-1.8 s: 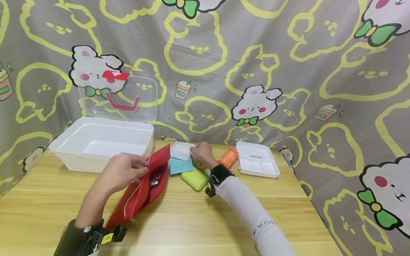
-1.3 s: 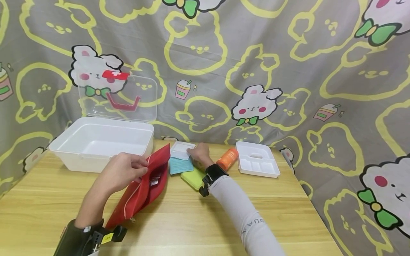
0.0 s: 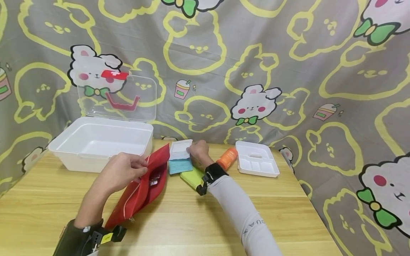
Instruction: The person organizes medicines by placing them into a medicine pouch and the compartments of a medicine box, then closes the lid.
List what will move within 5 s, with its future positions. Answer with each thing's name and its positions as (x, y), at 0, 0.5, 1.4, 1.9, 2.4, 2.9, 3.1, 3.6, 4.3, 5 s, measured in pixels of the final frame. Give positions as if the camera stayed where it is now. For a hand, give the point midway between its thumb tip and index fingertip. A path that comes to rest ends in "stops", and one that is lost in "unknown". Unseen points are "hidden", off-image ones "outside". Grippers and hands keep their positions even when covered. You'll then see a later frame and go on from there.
white flat packet: (180, 149) (182, 151) (180, 164) (181, 172) (182, 175) (177, 178) (173, 178) (163, 178) (154, 177) (154, 178)
right hand: (190, 152) (191, 150) (189, 159) (190, 165) (191, 169) (187, 173) (184, 175) (172, 175) (157, 173) (157, 173)

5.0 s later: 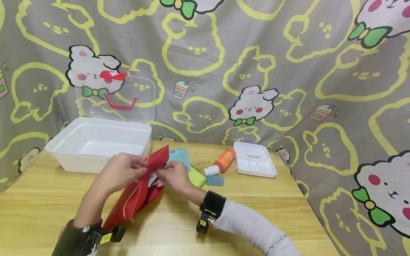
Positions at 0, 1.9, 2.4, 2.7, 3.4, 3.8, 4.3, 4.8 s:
light blue sachet: (179, 157) (178, 160) (177, 160) (176, 160) (176, 165) (178, 164) (183, 170) (183, 178)
right hand: (156, 173) (186, 159) (188, 156) (186, 157) (183, 161) (185, 159) (190, 163) (190, 170)

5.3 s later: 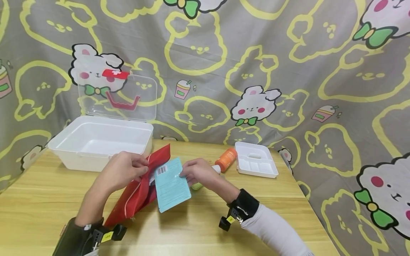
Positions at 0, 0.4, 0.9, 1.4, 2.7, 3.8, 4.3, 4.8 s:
light blue sachet: (172, 185) (160, 186) (159, 185) (158, 182) (155, 178) (157, 178) stops
lime green pill case: (196, 186) (196, 186) (196, 186) (196, 186) (196, 186) hidden (188, 173) (188, 174)
right hand: (179, 176) (169, 178) (166, 175) (164, 177) (152, 183) (176, 169) (185, 178) (186, 179)

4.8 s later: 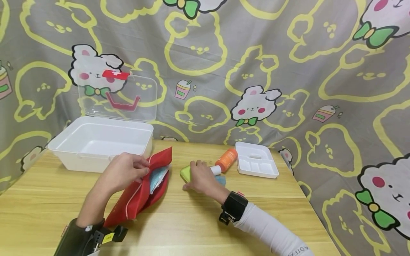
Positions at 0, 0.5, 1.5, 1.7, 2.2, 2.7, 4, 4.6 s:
lime green pill case: (188, 175) (189, 173) (194, 175) (196, 175) (198, 175) (195, 174) (170, 179) (158, 180)
right hand: (187, 179) (188, 178) (193, 177) (195, 176) (198, 174) (197, 171) (177, 175) (163, 178)

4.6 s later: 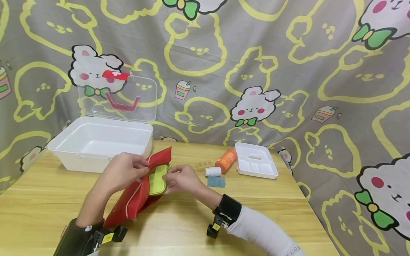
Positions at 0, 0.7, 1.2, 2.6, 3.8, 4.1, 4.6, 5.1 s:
light blue sachet: hidden hidden (152, 189) (157, 182) (159, 182) (158, 183) (156, 185) (156, 187)
right hand: (162, 178) (151, 178) (150, 179) (165, 167) (171, 155) (173, 156) (174, 157) (178, 159)

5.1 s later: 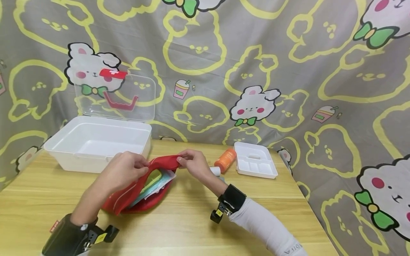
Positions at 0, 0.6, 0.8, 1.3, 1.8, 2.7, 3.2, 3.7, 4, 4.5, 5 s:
red zip pouch: (142, 186) (153, 184) (161, 181) (175, 175) (177, 172) (181, 171) (185, 169) (186, 169) (185, 168) stops
light blue sachet: (154, 188) (159, 187) (164, 185) (176, 181) (180, 178) (187, 176) (191, 174) (193, 171) (192, 173) (192, 174) hidden
lime green pill case: (152, 181) (156, 182) (162, 180) (174, 176) (176, 174) (180, 173) (185, 171) (185, 168) (185, 170) (184, 172) hidden
left hand: (147, 172) (148, 182) (149, 185) (149, 178) (147, 168) (148, 158) (153, 159) (152, 156) (153, 156) stops
right hand: (176, 159) (187, 160) (193, 158) (206, 158) (212, 160) (217, 160) (219, 158) (221, 158) (219, 156) (213, 148) (170, 173)

